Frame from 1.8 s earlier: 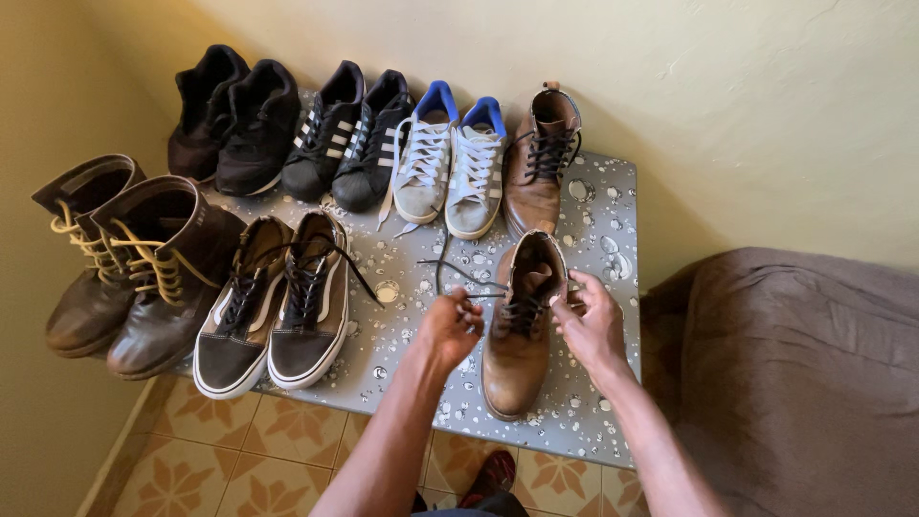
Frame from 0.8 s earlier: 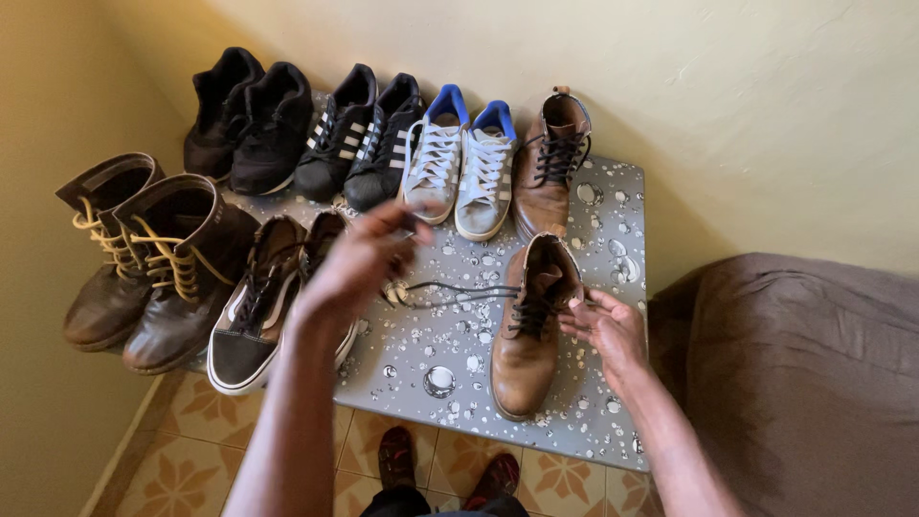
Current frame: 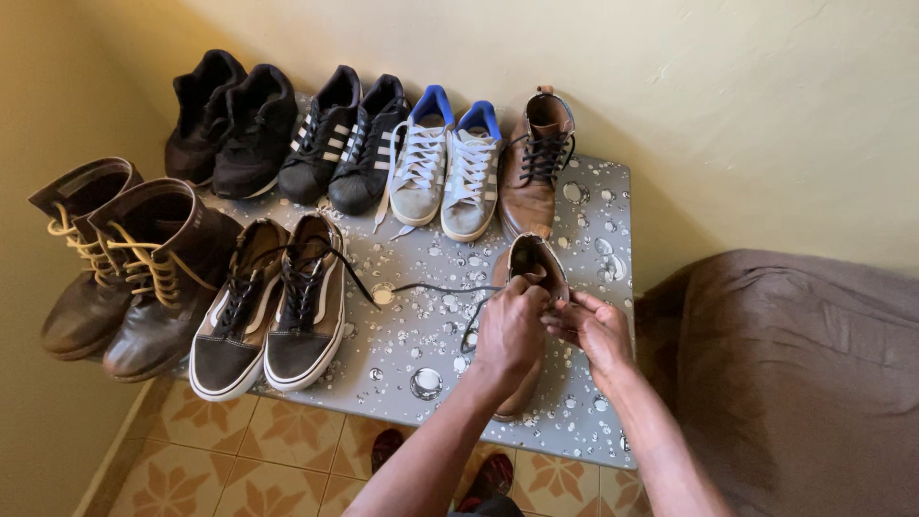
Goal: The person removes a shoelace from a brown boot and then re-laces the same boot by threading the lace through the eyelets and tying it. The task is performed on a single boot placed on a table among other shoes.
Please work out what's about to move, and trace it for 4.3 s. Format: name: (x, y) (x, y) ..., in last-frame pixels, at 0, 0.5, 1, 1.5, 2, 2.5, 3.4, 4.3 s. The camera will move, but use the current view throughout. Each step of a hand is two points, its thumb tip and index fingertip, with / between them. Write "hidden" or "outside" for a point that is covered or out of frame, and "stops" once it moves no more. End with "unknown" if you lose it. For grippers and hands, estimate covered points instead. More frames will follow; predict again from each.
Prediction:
black boot lace: (482, 297) (486, 292) (485, 292) (486, 291) (558, 302) (564, 308) (515, 305) (514, 305)
left hand: (538, 314)/(543, 300) (530, 309)/(539, 296) (530, 314)/(532, 298) (540, 315)/(545, 298) (534, 311)/(541, 300) (533, 330)/(537, 306) (469, 285)/(464, 286) (376, 306)/(375, 314)
right hand: (560, 302)/(554, 297) (558, 304)/(553, 293) (556, 306)/(549, 296) (560, 307)/(549, 304) (636, 323)/(647, 325) (728, 315)/(730, 308) (567, 308)/(572, 305) (614, 354)/(613, 339)

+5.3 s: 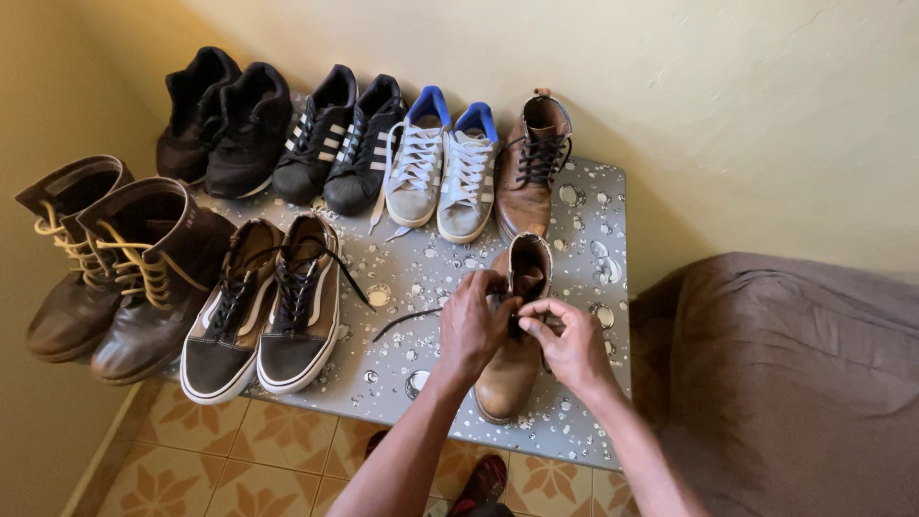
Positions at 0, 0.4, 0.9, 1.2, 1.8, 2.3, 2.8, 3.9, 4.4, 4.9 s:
black boot lace: (515, 314) (510, 314) (501, 310) (502, 310) (506, 301) (494, 289) (502, 299) (488, 293) (503, 302) (488, 291)
left hand: (517, 299)/(499, 283) (503, 295)/(492, 290) (502, 298)/(495, 293) (500, 301)/(499, 281) (480, 278)/(481, 277) (324, 215)/(327, 215) (461, 286)/(461, 278) (383, 254)/(396, 247) (485, 289)/(490, 279) (534, 320)/(541, 306)
right hand: (521, 321)/(523, 315) (522, 309)/(529, 301) (509, 290)/(513, 287) (510, 291)/(510, 286) (539, 300)/(522, 284) (538, 299)/(521, 283) (536, 301)/(520, 285) (548, 297)/(544, 274) (546, 295)/(561, 264) (558, 300)/(568, 273)

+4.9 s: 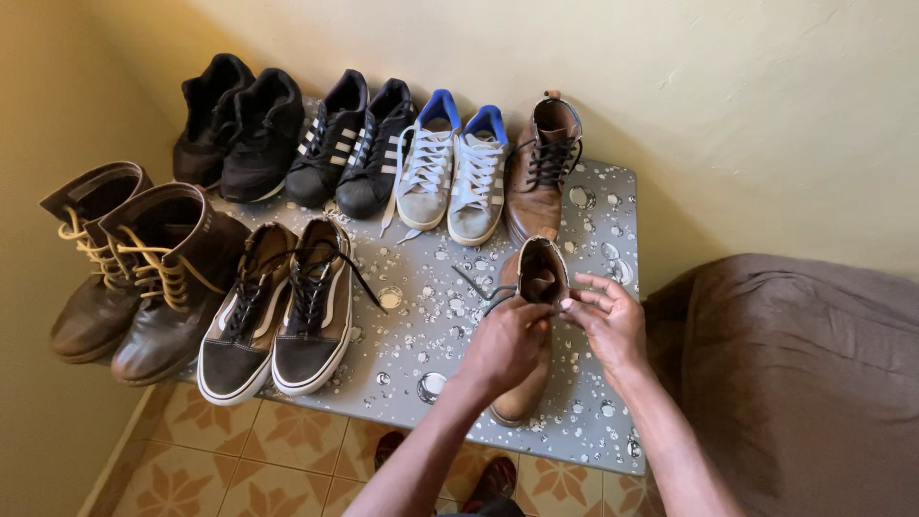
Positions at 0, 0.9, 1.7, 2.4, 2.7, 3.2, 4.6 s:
black boot lace: (498, 294) (498, 294) (502, 293) (548, 308) (527, 311) stops
left hand: (545, 324)/(551, 309) (543, 305)/(548, 302) (542, 320)/(552, 301) (509, 299)/(531, 274) (508, 296)/(505, 288) (487, 301)/(483, 291) (517, 412)/(484, 322)
right hand: (568, 303)/(577, 277) (568, 304)/(576, 278) (567, 306)/(570, 285) (603, 409)/(581, 385) (563, 315)/(567, 321) (553, 301)/(563, 304) (532, 274)/(526, 274)

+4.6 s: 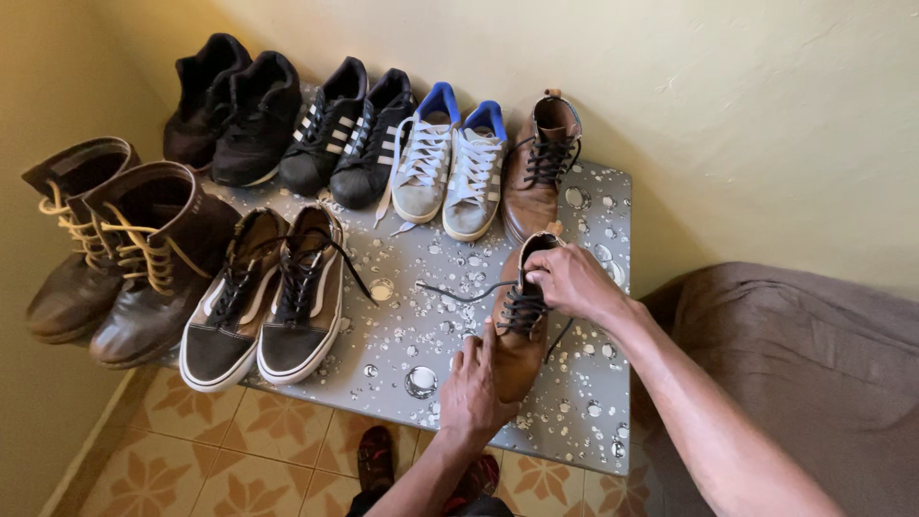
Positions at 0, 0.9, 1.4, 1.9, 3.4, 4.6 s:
brown leather ankle boot: (523, 320) (522, 321) (522, 322) (521, 328) (575, 350) (604, 198)
left hand: (512, 411)/(482, 319) (508, 417)/(475, 331) (501, 419)/(476, 339) (496, 421)/(478, 340) (527, 411)/(530, 368) (482, 387)/(481, 311)
right hand: (533, 273)/(527, 272) (544, 283)/(537, 262) (541, 271)/(540, 268) (541, 269)/(541, 265) (536, 385)/(577, 360) (574, 262)/(615, 237)

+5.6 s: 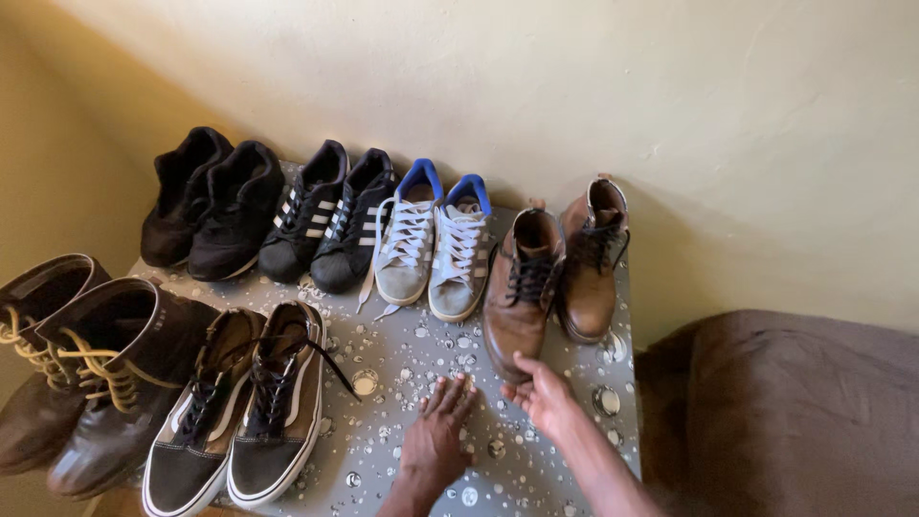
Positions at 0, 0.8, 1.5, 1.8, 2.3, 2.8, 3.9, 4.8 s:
brown leather ankle boot: (521, 294) (511, 457) (519, 490) (514, 492) (505, 494) (504, 485) (503, 488) (517, 477)
black boot lace: (528, 279) (528, 279) (529, 450) (523, 456) (507, 452) (501, 447) (525, 457) (542, 464)
left hand: (471, 464)/(473, 384) (476, 453)/(466, 406) (511, 431)/(513, 404) (499, 427)/(501, 410) (448, 397)/(443, 428) (477, 406)/(461, 404) (483, 396)/(471, 389) (514, 432)/(522, 405)
right hand: (514, 356)/(513, 369) outside (539, 432)/(542, 407) (554, 439)/(541, 416) (537, 429)/(543, 424) (524, 434)/(533, 425) (590, 438)/(582, 450) (543, 407)/(560, 397)

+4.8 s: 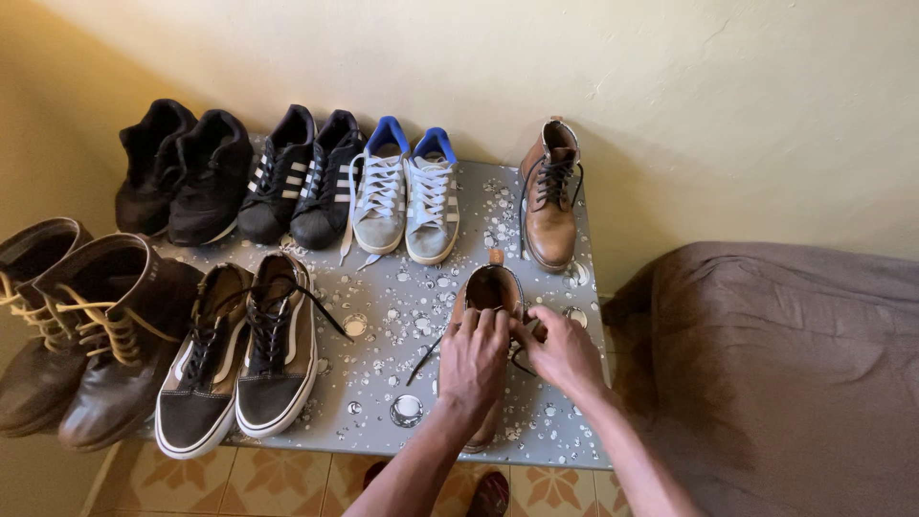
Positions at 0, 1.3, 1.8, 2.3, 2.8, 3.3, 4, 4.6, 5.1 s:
black boot lace: (511, 352) (468, 346) (453, 335) (463, 344) (466, 342) (474, 341) (487, 335) (507, 339) (506, 337)
left hand: (490, 349)/(495, 325) (436, 319)/(415, 351) (329, 267)/(355, 296) (448, 315)/(423, 323) (449, 313)/(442, 318) (445, 315)/(440, 320) (450, 316)/(441, 318) (486, 363)/(488, 339) (485, 359)/(480, 339)
right hand: (514, 326)/(529, 318) (516, 319)/(529, 309) (514, 316)/(528, 296) (485, 339)/(477, 322) (488, 335)/(488, 335) (496, 341)/(494, 345) (572, 329)/(566, 326) (520, 329)/(536, 328) (514, 318)/(526, 309)

